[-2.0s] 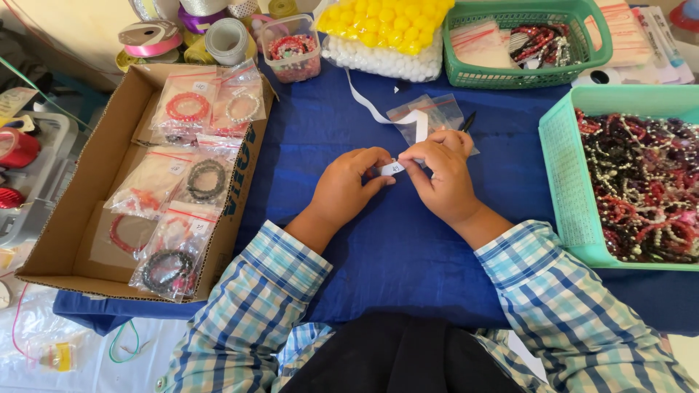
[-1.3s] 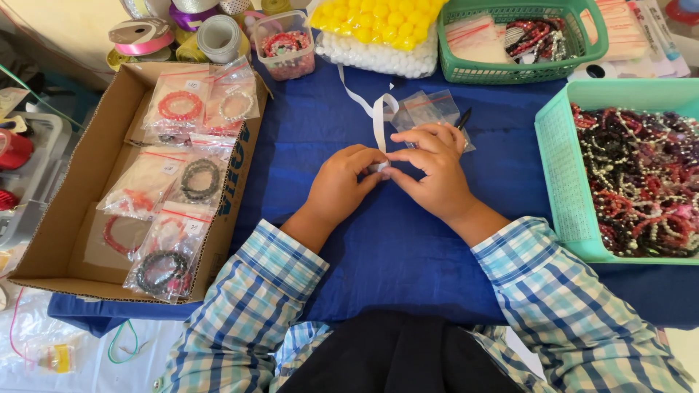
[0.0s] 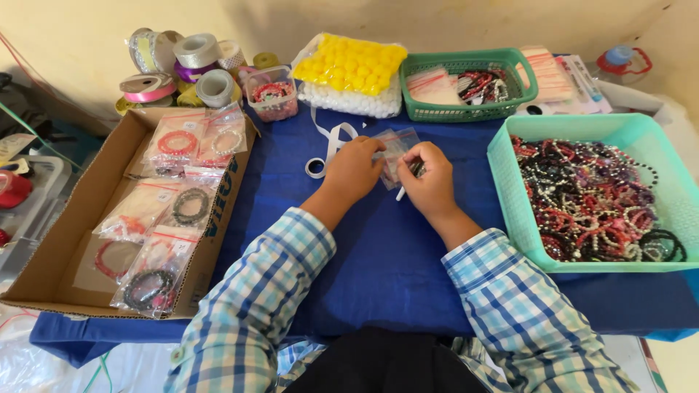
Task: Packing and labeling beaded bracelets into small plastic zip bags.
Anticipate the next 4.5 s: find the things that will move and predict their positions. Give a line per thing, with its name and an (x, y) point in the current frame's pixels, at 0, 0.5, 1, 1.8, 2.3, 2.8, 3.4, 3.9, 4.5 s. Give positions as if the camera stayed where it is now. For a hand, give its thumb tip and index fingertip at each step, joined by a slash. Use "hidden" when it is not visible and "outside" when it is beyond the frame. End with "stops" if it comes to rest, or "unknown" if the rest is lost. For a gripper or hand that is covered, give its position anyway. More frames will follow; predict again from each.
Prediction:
zip bag with small silver bead loop: (388, 156) (401, 157) (405, 155) (364, 169) (365, 195) (364, 187) (366, 184) (225, 203) (139, 186)
small white label sticker: hidden hidden hidden (408, 150) (371, 174) (372, 177) (374, 175) (239, 202) hidden
left hand: (381, 160)/(381, 147) (407, 163)/(394, 133) (417, 133)/(405, 132) (351, 147)/(355, 146) (364, 177)/(369, 162) (363, 177)/(361, 160) (364, 187)/(362, 168) (217, 210)/(217, 179) (129, 191)/(113, 171)
right hand: (399, 162)/(408, 162) (417, 158)/(428, 158) (416, 157)/(427, 157) (405, 154)/(411, 152) (372, 181)/(375, 169) (376, 180)/(391, 150) (387, 167)/(391, 149) (387, 169)/(389, 155) (386, 172)/(389, 155)

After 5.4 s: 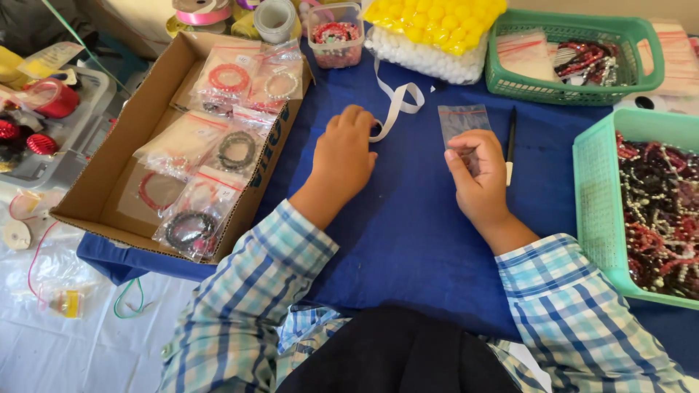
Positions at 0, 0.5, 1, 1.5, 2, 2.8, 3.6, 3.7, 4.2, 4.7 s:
white label sticker roll: (375, 130) (398, 151) (414, 175) (415, 165) (418, 164) (407, 154) (410, 165) stops
black marker with white cap: (510, 146) (510, 146) (510, 146) (510, 146) (510, 146) (509, 149) (488, 158) (484, 158) stops
left hand: (376, 156)/(373, 126) (399, 159)/(399, 148) (418, 191)/(413, 171) (416, 173)/(412, 161) (417, 175)/(425, 159) (409, 164)/(410, 150) (413, 176)/(414, 161) stops
right hand: (448, 153)/(452, 146) (440, 159)/(444, 147) (428, 170)/(427, 162) (437, 164)/(440, 163) (436, 165)/(440, 160) (526, 146)/(523, 141) (436, 138)/(433, 153) (432, 143)/(431, 161) stops

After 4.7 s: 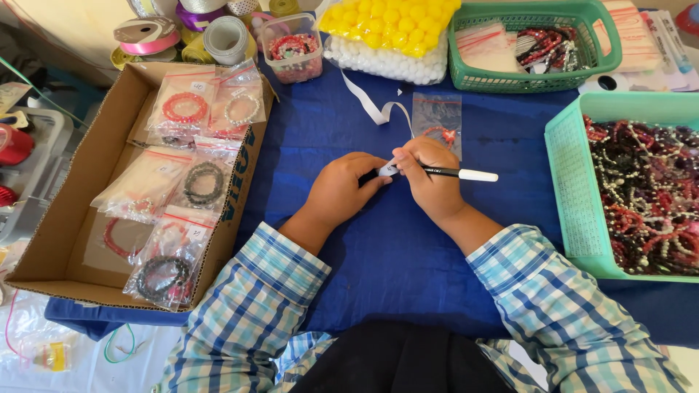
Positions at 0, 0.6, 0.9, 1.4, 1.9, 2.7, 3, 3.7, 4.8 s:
white label sticker roll: (384, 170) (381, 167) (375, 162) (375, 163) (378, 169) (376, 157) (351, 155) (329, 119) (327, 121)
zip bag with red bracelet: (437, 123) (437, 123) (437, 123) (437, 123) (437, 123) (437, 123) (437, 123) (437, 123) (456, 121)
black marker with white cap: (444, 171) (459, 165) (477, 153) (523, 142) stops
small white label sticker: (388, 169) (386, 166) (381, 161) (381, 164) (383, 171) (395, 163) (404, 161) (396, 181) (476, 108)
left hand: (388, 181)/(388, 169) (387, 178)/(386, 163) (382, 174)/(382, 151) (383, 175)/(376, 158) (389, 183)/(379, 170) (377, 170)/(382, 163) (361, 156)/(359, 151) (316, 136)/(327, 109) (444, 107)/(440, 109)
right hand: (396, 148)/(402, 165) (416, 137)/(430, 143) (487, 123)/(483, 120) (441, 142)/(442, 132) (390, 182)/(391, 161) (400, 167)/(399, 161) (409, 163)/(416, 162) (396, 185)/(404, 181) (481, 112)/(487, 103)

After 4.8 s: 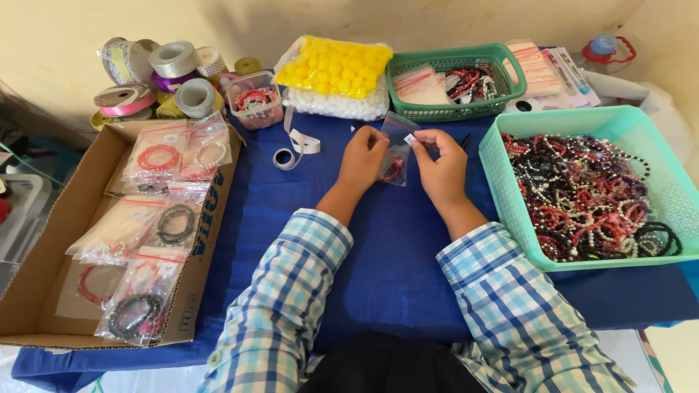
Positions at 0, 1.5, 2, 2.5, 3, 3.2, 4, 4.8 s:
zip bag with red bracelet: (394, 151) (371, 183) (350, 179) (98, 223) (113, 223) (115, 231) stops
black marker with white cap: (465, 143) (465, 143) (465, 143) (465, 143) (465, 143) (465, 143) hidden (377, 166)
small white label sticker: (410, 139) (378, 171) (360, 169) hidden hidden hidden (137, 211) (137, 211)
left hand: (386, 140)/(383, 142) (370, 178)/(364, 169) (343, 180)/(344, 177) (103, 202)/(102, 195) (110, 212)/(86, 189) (120, 218)/(100, 198) (290, 201)/(284, 172) (349, 185)/(350, 175)
right hand: (414, 142)/(417, 133) (383, 170)/(395, 146) (385, 166)/(394, 143) (373, 173)/(379, 152) (373, 175)/(380, 151) (372, 176)/(379, 152) (402, 180)/(414, 158) (393, 185)/(381, 176)

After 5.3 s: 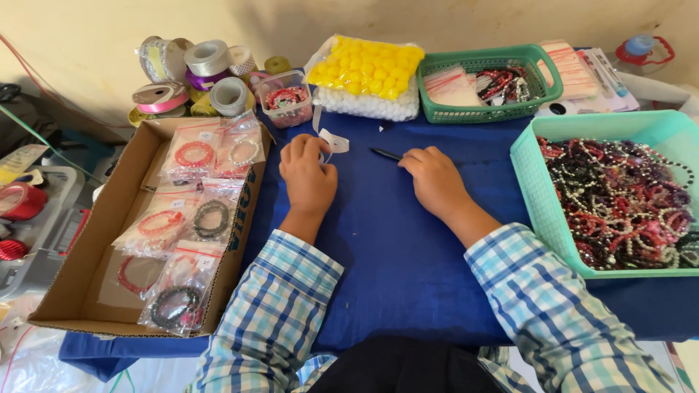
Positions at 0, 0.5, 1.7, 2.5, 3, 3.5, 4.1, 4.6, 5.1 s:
white label sticker roll: (322, 154) (320, 157) (351, 165) (355, 159) (343, 155) (325, 148) stops
black marker with white cap: (398, 158) (381, 124) (397, 124) stops
left hand: (326, 166)/(329, 154) (328, 161)/(321, 153) (361, 172)/(353, 160) (364, 169)/(352, 160) (349, 165)/(339, 161) (333, 157)/(325, 151) (376, 160)/(376, 147) stops
right hand: (415, 172)/(401, 167) (380, 146)/(377, 136) (367, 161)/(368, 158) (368, 157)/(372, 156) (360, 148)/(366, 144) (368, 150)/(368, 127) (422, 46)/(431, 26) (450, 80)/(468, 70) (450, 85)/(467, 74)

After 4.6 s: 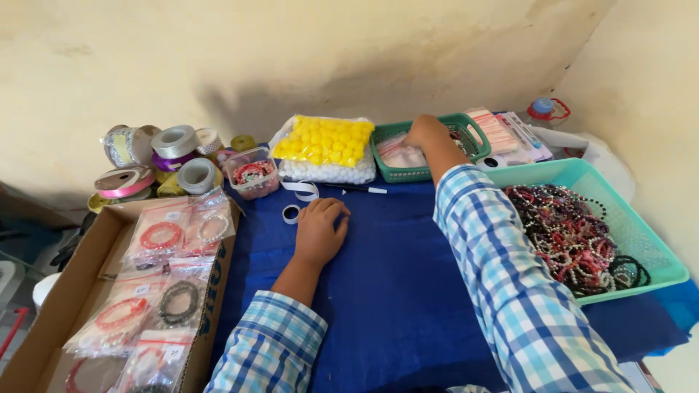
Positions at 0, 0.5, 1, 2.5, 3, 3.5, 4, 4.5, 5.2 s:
left hand: (345, 220)/(345, 216) (344, 220)/(344, 216) (343, 221)/(344, 217) (356, 219)/(355, 213) (353, 216)/(356, 214) (357, 219)/(353, 218) (354, 220)/(345, 197) (348, 209)/(343, 216) (346, 207)/(334, 195)
right hand: (404, 145)/(418, 136) (404, 150)/(418, 139) (415, 136)/(420, 131) (361, 219)/(365, 217) (359, 219)/(366, 219) (365, 215)/(359, 212) (368, 206)/(367, 204) (377, 201)/(371, 198) (373, 202)/(368, 197)

